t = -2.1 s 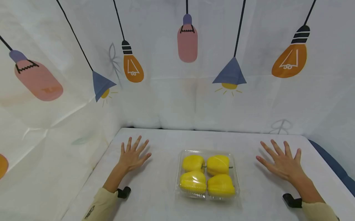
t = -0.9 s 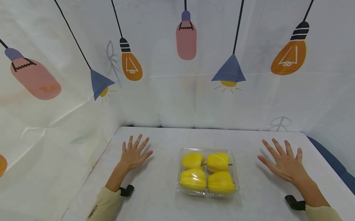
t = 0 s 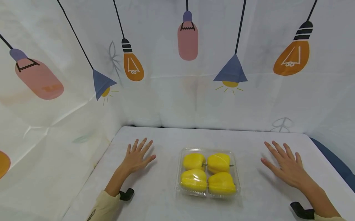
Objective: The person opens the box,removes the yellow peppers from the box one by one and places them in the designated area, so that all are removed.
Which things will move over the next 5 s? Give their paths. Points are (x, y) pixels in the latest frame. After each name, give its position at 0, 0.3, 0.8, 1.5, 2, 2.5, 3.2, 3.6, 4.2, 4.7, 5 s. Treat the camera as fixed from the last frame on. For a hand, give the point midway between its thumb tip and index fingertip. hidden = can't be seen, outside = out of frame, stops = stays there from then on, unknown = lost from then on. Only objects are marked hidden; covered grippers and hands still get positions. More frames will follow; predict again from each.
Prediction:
left hand: (152, 151) (155, 152) (161, 157) (168, 166) (170, 171) unknown
right hand: (267, 153) (267, 153) (263, 157) (258, 163) (253, 169) (249, 174) (247, 180) (245, 183) (242, 184) stops

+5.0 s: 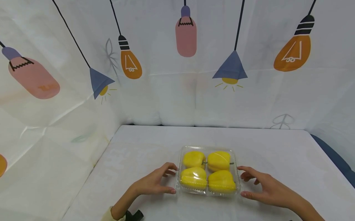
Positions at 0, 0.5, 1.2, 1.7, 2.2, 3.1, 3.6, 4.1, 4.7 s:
right hand: (241, 182) (241, 183) (241, 183) (241, 183) (241, 183) (242, 183) (242, 182) (242, 185) (245, 194)

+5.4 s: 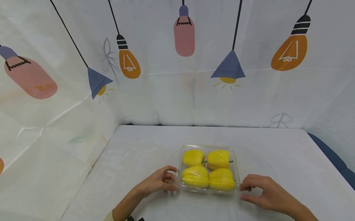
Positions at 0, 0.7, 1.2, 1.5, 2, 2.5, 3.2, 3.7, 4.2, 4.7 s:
clear plastic clamshell box: (209, 169) (208, 169) (209, 169) (209, 169) (209, 168) (209, 168) (209, 167) (209, 165) (209, 163) (209, 162)
right hand: (244, 198) (243, 197) (242, 196) (243, 194) (245, 192) (248, 187) (250, 162) (248, 147) (248, 138) (243, 139)

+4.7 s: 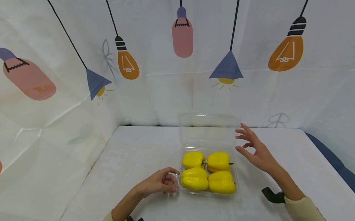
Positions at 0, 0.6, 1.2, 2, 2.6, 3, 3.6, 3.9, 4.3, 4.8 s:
right hand: (242, 139) (235, 142) (233, 144) (232, 146) (232, 147) (232, 147) (232, 146) (234, 147) (235, 149) (236, 156)

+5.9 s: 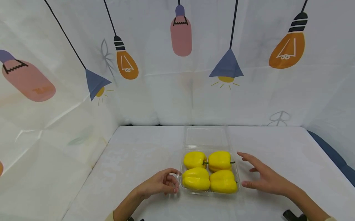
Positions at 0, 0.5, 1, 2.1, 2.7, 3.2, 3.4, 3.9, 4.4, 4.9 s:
left hand: (180, 185) (180, 185) (180, 185) (176, 177) (181, 173) (187, 173) (190, 174) (195, 177) (197, 180) (200, 181)

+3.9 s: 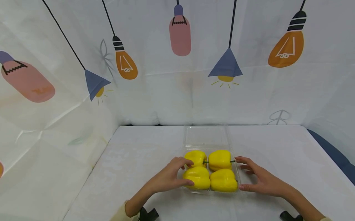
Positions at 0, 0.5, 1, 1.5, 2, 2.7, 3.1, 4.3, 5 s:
yellow bell pepper: (197, 178) (197, 178) (197, 178) (197, 178) (198, 178) (195, 175) (192, 173) (176, 159) (168, 154)
left hand: (195, 177) (197, 179) (200, 180) (201, 180) (201, 180) (198, 176) (195, 173) (177, 161) (168, 155)

